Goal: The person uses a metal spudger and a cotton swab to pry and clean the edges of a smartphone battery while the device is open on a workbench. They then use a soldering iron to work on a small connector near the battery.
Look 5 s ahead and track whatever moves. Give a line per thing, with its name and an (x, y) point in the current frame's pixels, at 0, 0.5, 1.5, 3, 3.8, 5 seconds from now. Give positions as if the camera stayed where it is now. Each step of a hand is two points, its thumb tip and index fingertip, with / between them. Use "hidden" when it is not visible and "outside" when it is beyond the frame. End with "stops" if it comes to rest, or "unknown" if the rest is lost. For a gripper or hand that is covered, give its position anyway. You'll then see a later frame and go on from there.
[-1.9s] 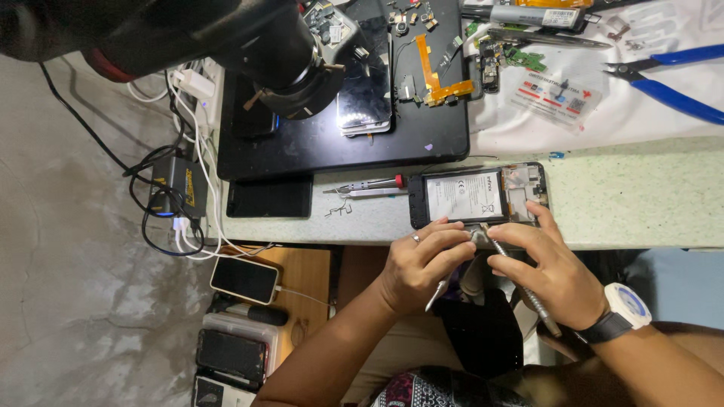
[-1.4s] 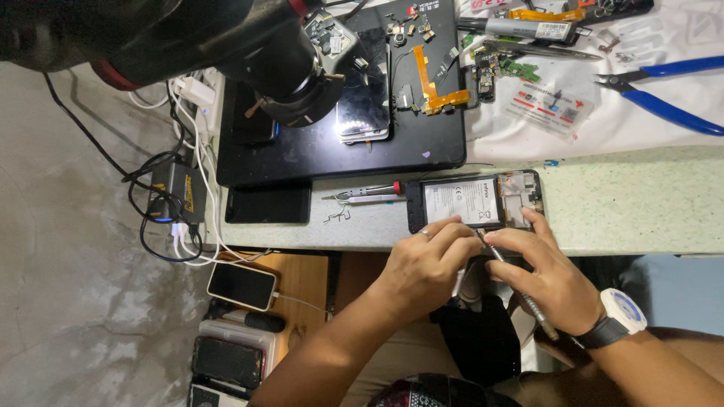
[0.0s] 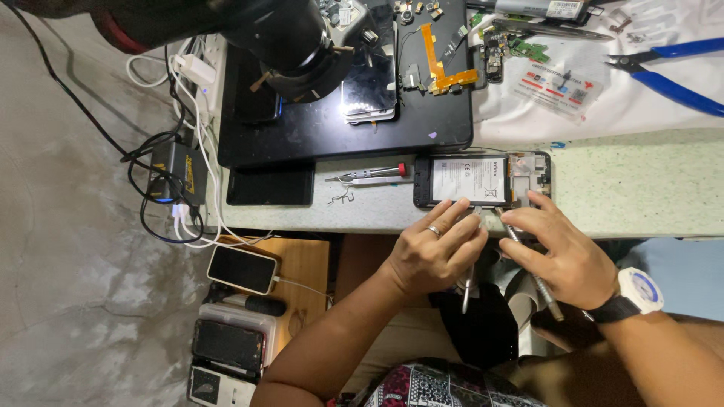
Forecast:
thin metal spudger: (472, 268) (474, 260) (500, 262) (464, 256) (470, 259) (483, 266)
left hand: (474, 240)/(481, 230) (483, 242)/(490, 229) (501, 239)/(502, 226) (483, 235)/(478, 229) (487, 235)/(479, 234) (498, 232)/(489, 235)
right hand: (522, 258)/(504, 242) (518, 256)/(507, 239) (525, 260)/(508, 242) (513, 256)/(506, 236) (511, 238)/(502, 219) (521, 239)/(507, 222)

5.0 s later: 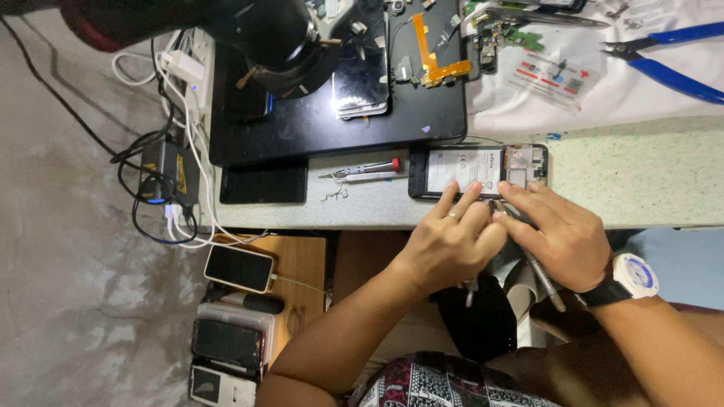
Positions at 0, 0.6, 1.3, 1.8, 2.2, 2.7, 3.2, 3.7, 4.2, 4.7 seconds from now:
thin metal spudger: (478, 259) (484, 257) (484, 240) (456, 251) (429, 233) (456, 250) (465, 252) (483, 238) (484, 256) (474, 251)
left hand: (493, 224)/(484, 227) (495, 226)/(486, 226) (494, 219)/(486, 215) (471, 242)/(468, 236) (458, 221)/(448, 220) (467, 241)/(464, 237) (476, 239)/(469, 235) (486, 221)/(486, 207) (492, 228)/(482, 235) (483, 233)/(478, 225)
right hand: (516, 230)/(501, 213) (521, 228)/(502, 209) (522, 226)/(512, 214) (521, 226)/(500, 209) (521, 224)/(503, 210) (523, 227)/(504, 211) (523, 227)/(504, 210) (524, 226)/(505, 210) (527, 227)/(507, 210) (531, 233)/(507, 210)

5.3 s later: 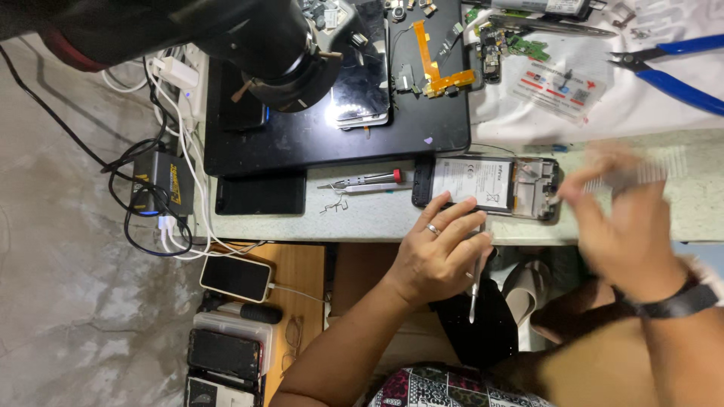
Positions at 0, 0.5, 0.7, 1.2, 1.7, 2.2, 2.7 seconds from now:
thick knurled metal craft knife: (626, 179) (486, 67) (474, 80) stops
left hand: (485, 244)/(485, 236) (488, 246)/(488, 234) (489, 252)/(485, 235) (483, 256)/(480, 246) (480, 267)/(480, 255) stops
right hand: (565, 188)/(586, 159) (488, 90)/(500, 66) (506, 144)/(518, 122) (506, 219)/(503, 180) (509, 220)/(506, 187) stops

